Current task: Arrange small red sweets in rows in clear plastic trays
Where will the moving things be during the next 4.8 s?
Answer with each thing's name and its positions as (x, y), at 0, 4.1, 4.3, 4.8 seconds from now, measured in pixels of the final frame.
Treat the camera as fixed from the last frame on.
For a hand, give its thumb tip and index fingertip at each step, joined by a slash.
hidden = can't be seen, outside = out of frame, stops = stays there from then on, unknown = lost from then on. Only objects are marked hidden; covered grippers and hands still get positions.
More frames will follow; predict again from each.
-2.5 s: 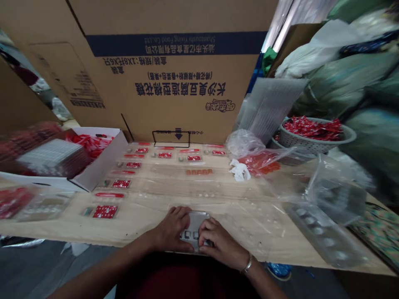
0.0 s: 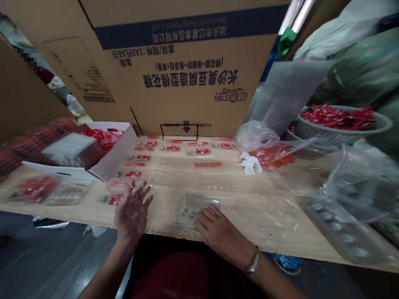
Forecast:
clear plastic tray: (127, 202) (165, 199) (165, 203) (164, 196)
handful of red sweets: hidden (257, 185) (205, 210) (208, 210)
left hand: (127, 193)/(136, 181) (161, 213)/(162, 207) (160, 215)/(162, 205) (205, 198)/(205, 195)
right hand: (199, 228)/(196, 231) (251, 182)/(248, 183) (202, 212)/(196, 207) (205, 195)/(204, 188)

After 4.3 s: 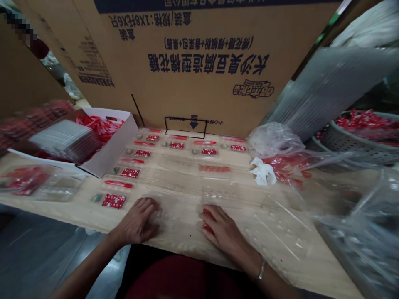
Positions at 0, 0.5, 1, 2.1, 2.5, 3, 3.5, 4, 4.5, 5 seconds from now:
small red sweet: hidden (206, 210) (210, 208) (236, 193) stops
small red sweet: hidden hidden hidden hidden hidden (206, 195) (220, 203) (301, 181) hidden hidden
left hand: (156, 225)/(159, 213) (211, 217)/(211, 211) (212, 215)/(210, 209) (208, 204)/(213, 206) (204, 200)/(212, 196) (210, 198)/(211, 199) (223, 206)/(219, 207) (204, 202)/(200, 197) (200, 212)/(207, 218) (195, 209)/(199, 213)
right hand: (205, 227)/(198, 220) (210, 212)/(209, 201) (212, 209)/(213, 212) (238, 195)/(236, 198) (238, 194)/(237, 197) (237, 197)/(231, 195) (223, 208)/(222, 208) (301, 185)/(295, 181) (224, 215)/(217, 219) (220, 213)/(213, 217)

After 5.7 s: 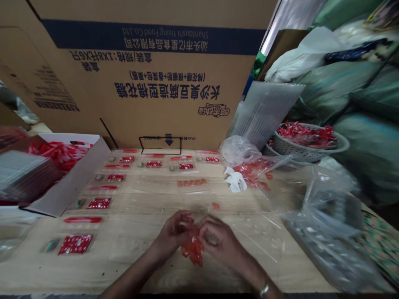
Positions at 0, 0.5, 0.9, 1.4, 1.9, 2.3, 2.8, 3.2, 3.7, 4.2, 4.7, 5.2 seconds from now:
small red sweet: (195, 228) (212, 205) (209, 208) stops
small red sweet: hidden hidden hidden hidden hidden (192, 226) (196, 226) (196, 242) (193, 231) (201, 208) (203, 209) hidden
left hand: (193, 232)/(192, 214) (185, 217)/(188, 225) (189, 228)/(192, 234) (188, 224)/(186, 225) (180, 224)/(189, 222) (192, 229)/(195, 226) (199, 232)/(196, 226) (199, 247)/(190, 239) (193, 236)/(183, 233) (183, 217)/(187, 220) (182, 216)/(187, 220) (179, 233)/(184, 234)
right hand: (202, 232)/(202, 238) (211, 209)/(210, 209) (211, 215)/(208, 217) (196, 228)/(192, 229) (195, 230)/(191, 230) (193, 231)/(193, 230) (198, 230)/(200, 228) (197, 250)/(207, 248) (196, 235)/(199, 231) (203, 208)/(197, 210) (202, 210)/(197, 210) (199, 219)/(193, 218)

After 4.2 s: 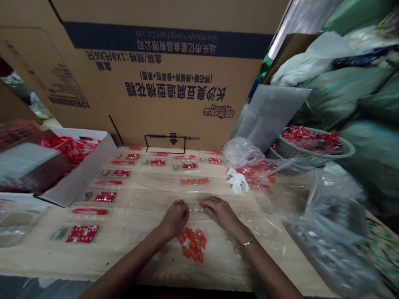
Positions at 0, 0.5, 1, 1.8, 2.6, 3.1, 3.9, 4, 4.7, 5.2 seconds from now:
small red sweet: hidden hidden hidden hidden (189, 226) (189, 227) (188, 231) (188, 232) (188, 211) (188, 208)
left hand: (185, 213)/(189, 217) (184, 212)/(189, 217) (180, 228)/(186, 230) (188, 228)/(191, 225) (187, 228)/(187, 226) (190, 232)/(193, 228) (189, 234)/(185, 234) (189, 231)/(187, 230) (180, 226)/(188, 226) (189, 238)/(186, 230)
right hand: (205, 206)/(199, 207) (204, 207)/(199, 208) (200, 216)/(195, 215) (195, 216)/(192, 215) (193, 222)/(190, 223) (192, 231)/(189, 235) (186, 240)/(189, 239) (187, 237)/(189, 236) (192, 213)/(187, 213) (188, 232)/(184, 232)

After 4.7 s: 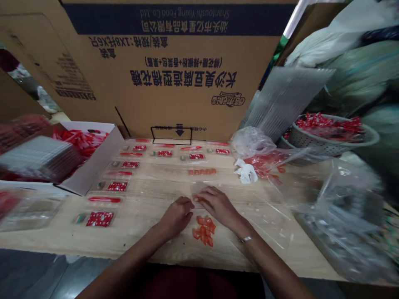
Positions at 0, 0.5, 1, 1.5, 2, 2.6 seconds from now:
small red sweet: hidden (196, 215) (177, 205) (174, 172) stops
left hand: (190, 213)/(197, 213) (201, 223)/(197, 216) (175, 199)/(176, 207) (169, 194)/(168, 181) (182, 210)/(184, 208) (196, 213)/(191, 213)
right hand: (202, 201)/(197, 201) (199, 218)/(195, 218) (180, 206)/(177, 205) (173, 173)/(174, 175) (210, 215)/(210, 223) (196, 212)/(192, 206)

